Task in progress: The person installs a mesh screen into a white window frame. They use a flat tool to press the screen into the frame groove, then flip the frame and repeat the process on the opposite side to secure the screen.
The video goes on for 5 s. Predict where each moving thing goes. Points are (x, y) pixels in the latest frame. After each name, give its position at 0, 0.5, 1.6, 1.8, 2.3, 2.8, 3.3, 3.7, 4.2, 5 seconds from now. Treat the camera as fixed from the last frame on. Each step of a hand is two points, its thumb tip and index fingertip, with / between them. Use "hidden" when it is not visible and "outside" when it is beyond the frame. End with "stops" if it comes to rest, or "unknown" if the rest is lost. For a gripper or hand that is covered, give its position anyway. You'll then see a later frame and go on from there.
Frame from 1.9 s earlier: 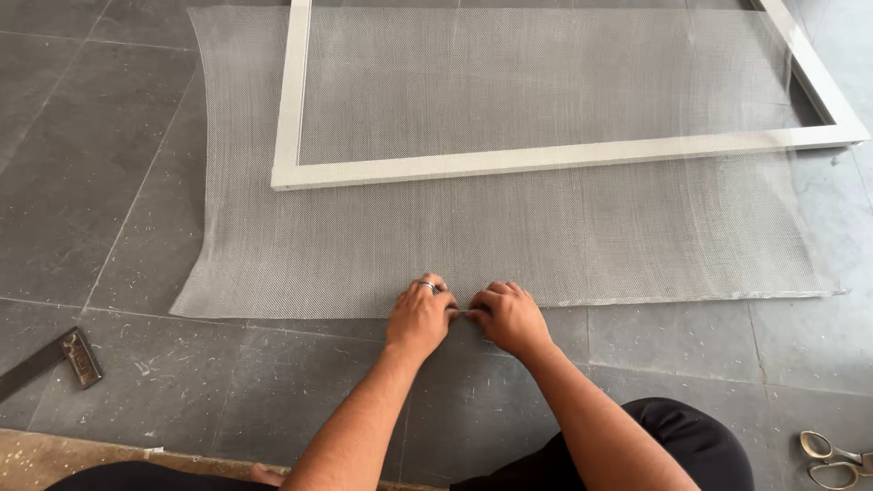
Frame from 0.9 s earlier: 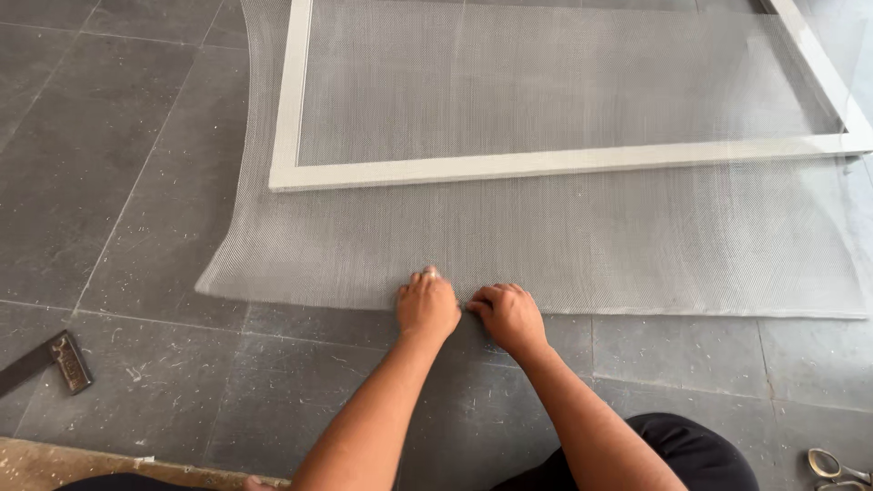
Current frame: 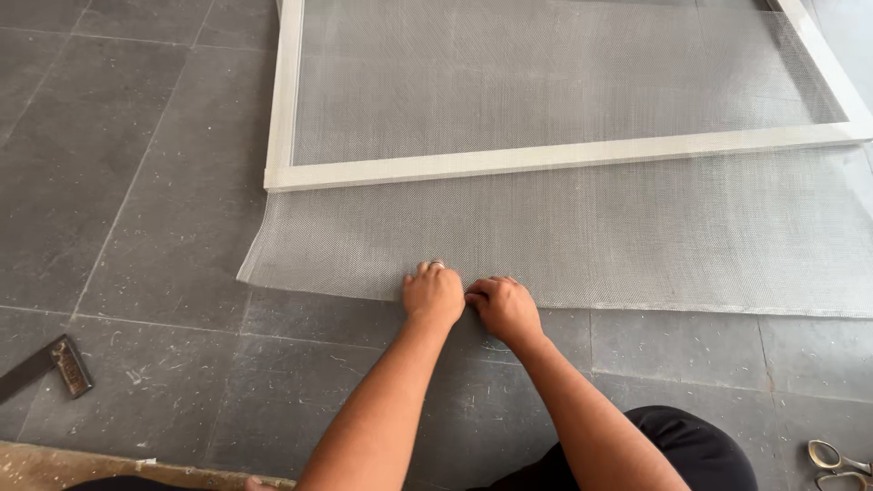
grey mesh screen sheet: (559, 140) (589, 140) (617, 140) (611, 149) (641, 141) (657, 149) (663, 145) (674, 153) (681, 147) (699, 151)
left hand: (452, 290)/(449, 287) (455, 300)/(462, 290) (459, 298)/(454, 294) (461, 294)/(453, 283) (455, 303)/(453, 294) (460, 314)/(455, 296) (444, 303)/(441, 301) (451, 323)/(449, 303) (436, 291)/(438, 292) (431, 309)/(436, 304)
right hand: (471, 299)/(473, 297) (478, 308)/(482, 297) (476, 301)/(481, 299) (480, 301)/(488, 300) (475, 303)/(477, 299) (492, 302)/(494, 298) (469, 305)/(475, 304) (485, 306)/(490, 303) (460, 302)/(465, 299) (455, 315)/(461, 308)

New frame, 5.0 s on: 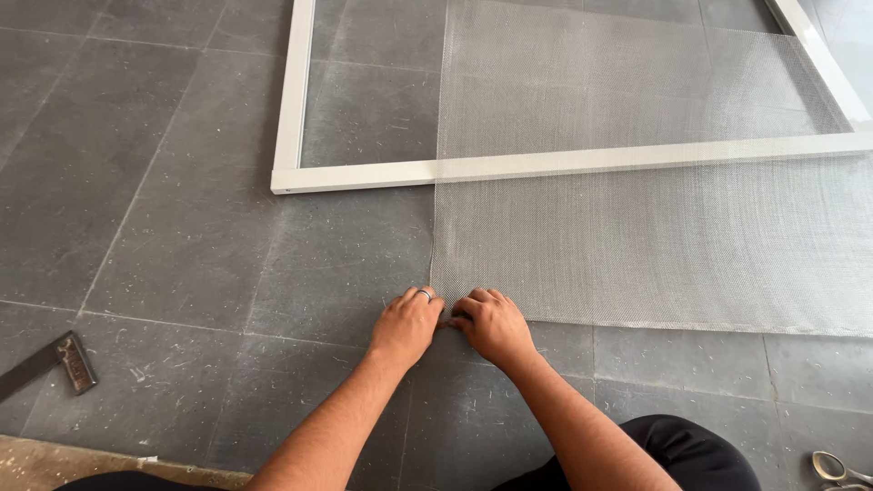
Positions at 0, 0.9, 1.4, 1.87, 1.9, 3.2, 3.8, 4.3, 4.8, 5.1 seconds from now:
grey mesh screen sheet: (696, 161) (667, 165) (568, 197) (595, 188) (592, 184) (522, 169) (447, 176) (407, 128) (402, 136) (390, 142)
white window frame: (546, 41) (546, 41) (546, 41) (546, 41) (546, 41) (418, 105) (386, 143) (407, 145) (397, 144) (382, 151)
left hand: (430, 315)/(434, 309) (408, 292)/(398, 292) (268, 282)/(247, 284) (417, 292)/(398, 263) (426, 287)/(409, 256) (308, 237)/(282, 215) (527, 343)/(524, 356) (472, 295)/(441, 276) (461, 342)/(398, 315) (319, 321)/(284, 284)
right hand: (454, 321)/(459, 314) (512, 326)/(512, 299) (519, 340)/(512, 300) (560, 284)/(562, 260) (561, 280)/(563, 256) (480, 230)/(459, 205) (703, 307)/(758, 295) (620, 269)/(630, 271) (585, 301)/(589, 315) (465, 356)/(461, 360)

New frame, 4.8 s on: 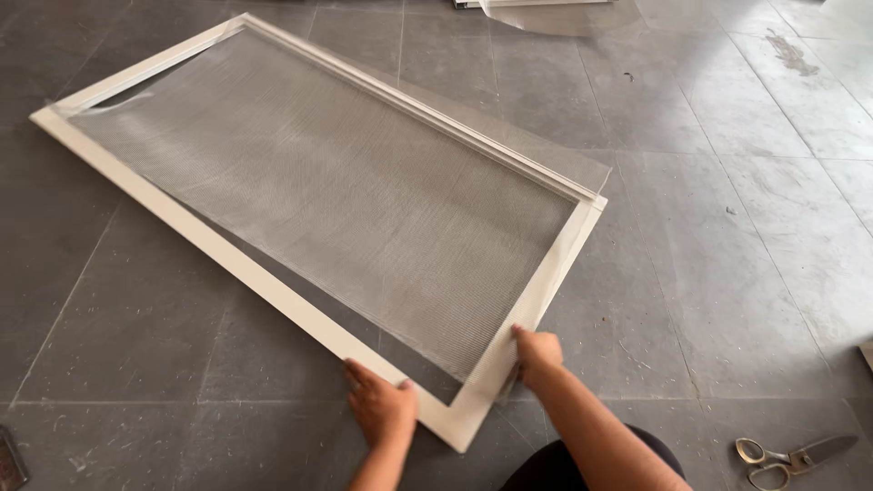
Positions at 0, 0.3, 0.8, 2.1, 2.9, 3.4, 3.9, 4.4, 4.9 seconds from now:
grey mesh screen sheet: (334, 191) (321, 197) (296, 175) (270, 190) (282, 172) (300, 162) (245, 164) (286, 170) (282, 162)
white window frame: (327, 198) (314, 205) (297, 181) (283, 175) stops
dark metal try square: (7, 457) (7, 457) (7, 457) (461, 263) (504, 254) (489, 240) (293, 225) (498, 229) (493, 254)
left hand: (403, 378)/(339, 359) (258, 376)/(220, 342) (36, 428)/outside (296, 395)/(248, 356) (186, 377)/(166, 360) (201, 374)/(179, 365) (228, 368)/(205, 360) (235, 378)/(208, 369) (206, 402)/(174, 382)
right hand: (513, 326)/(520, 339) (407, 391)/(406, 397) (320, 412)/(322, 436) (440, 271)/(455, 252) (498, 282)/(507, 247) (488, 273)/(495, 236) (360, 266)/(314, 228) (504, 233)/(506, 219) (502, 271)/(504, 252)

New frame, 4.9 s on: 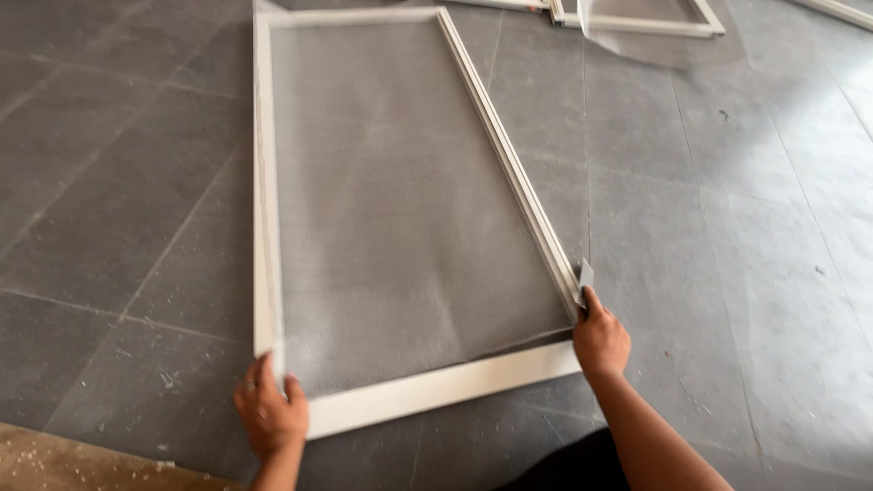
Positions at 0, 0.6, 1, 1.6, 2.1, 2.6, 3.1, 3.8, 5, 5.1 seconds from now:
grey mesh screen sheet: (396, 170) (394, 160) (410, 175) (397, 196) (386, 203) (382, 207) (377, 200) (370, 189) (391, 187) (392, 187)
dark metal try square: (584, 291) (592, 298) (605, 282) (354, 351) (352, 362) (306, 385) (320, 332) (302, 351) (350, 337) (344, 336)
left hand: (289, 375)/(267, 350) (275, 364)/(263, 342) (296, 360)/(275, 376) (289, 329)/(283, 295) (282, 326)/(279, 297) (284, 326)/(278, 294) (282, 327)/(277, 294) (280, 322)/(278, 292) (287, 289)/(280, 261) (286, 288)/(281, 259)
right hand: (581, 306)/(585, 287) (594, 315)/(599, 299) (605, 307)/(607, 304) (367, 340)/(372, 351) (365, 353)/(371, 364) (314, 377)/(318, 387) (318, 318)/(344, 319) (310, 343)/(320, 328) (360, 337)/(369, 345) (357, 336)/(365, 344)

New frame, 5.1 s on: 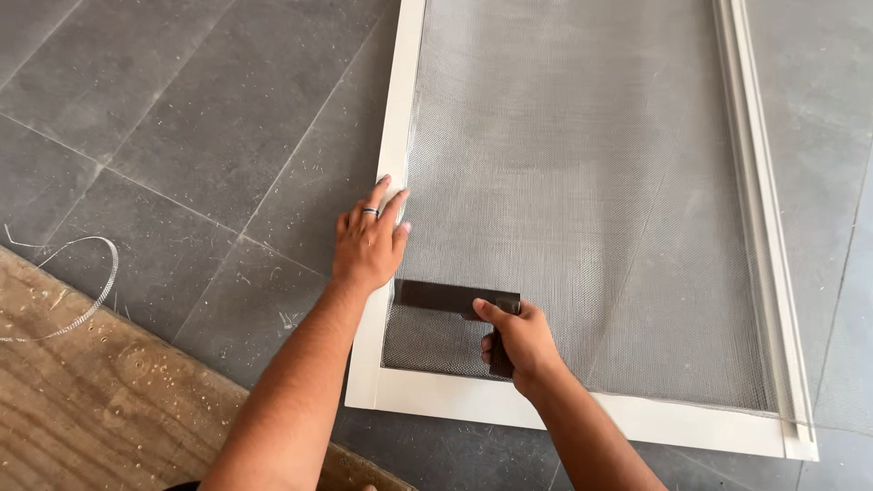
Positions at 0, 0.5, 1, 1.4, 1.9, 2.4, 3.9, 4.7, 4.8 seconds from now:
grey mesh screen sheet: (573, 116) (580, 126) (575, 111) (574, 103) (577, 102) (577, 95) (579, 93) (550, 108) (550, 108)
dark metal try square: (467, 299) (463, 316) (476, 254) (432, 238) (467, 250) (428, 213) (441, 228) (573, 299) (565, 300)
left hand: (406, 226)/(404, 189) (412, 221)/(410, 189) (404, 218)/(408, 192) (399, 219)/(406, 187) (399, 212)/(408, 184) (397, 213)/(405, 180) (396, 214)/(407, 185) (452, 276)/(449, 253) (497, 329)/(489, 309)
right hand: (483, 304)/(489, 313) (457, 316)/(460, 327) (488, 270)/(491, 274) (440, 252)/(449, 262) (463, 264)/(464, 267) (430, 221)/(434, 222) (436, 247)/(439, 249) (584, 284)/(598, 282) (574, 290)/(592, 285)

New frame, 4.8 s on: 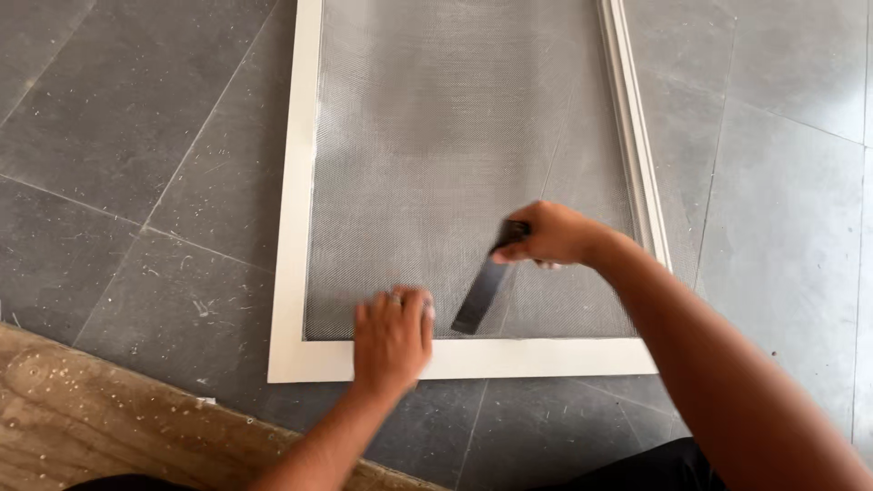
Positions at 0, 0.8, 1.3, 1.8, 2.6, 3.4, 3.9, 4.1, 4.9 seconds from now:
grey mesh screen sheet: (464, 95) (483, 125) (463, 90) (453, 119) (465, 134) (458, 144) (460, 141) (466, 131) (465, 122)
white window frame: (464, 98) (490, 132) (471, 98) (469, 128) (492, 145) (480, 150) (488, 148) (489, 137) (483, 127)
dark metal try square: (488, 276) (503, 301) (552, 276) (609, 274) (610, 265) (585, 302) (594, 315) (549, 300) (549, 308)
left hand: (427, 308)/(418, 290) (481, 397)/(445, 346) (414, 361)/(391, 309) (502, 354)/(492, 345) (564, 369)/(557, 362) (557, 353)/(547, 347) (522, 343)/(523, 330) (472, 325)/(469, 313) (466, 322)/(467, 307)
right hand: (494, 264)/(512, 260) (494, 309)/(503, 288) (570, 266)/(582, 264) (622, 279)/(633, 290) (623, 269)/(637, 281) (591, 299)/(597, 284) (585, 318)/(584, 292) (560, 292)/(568, 280) (550, 316)/(556, 297)

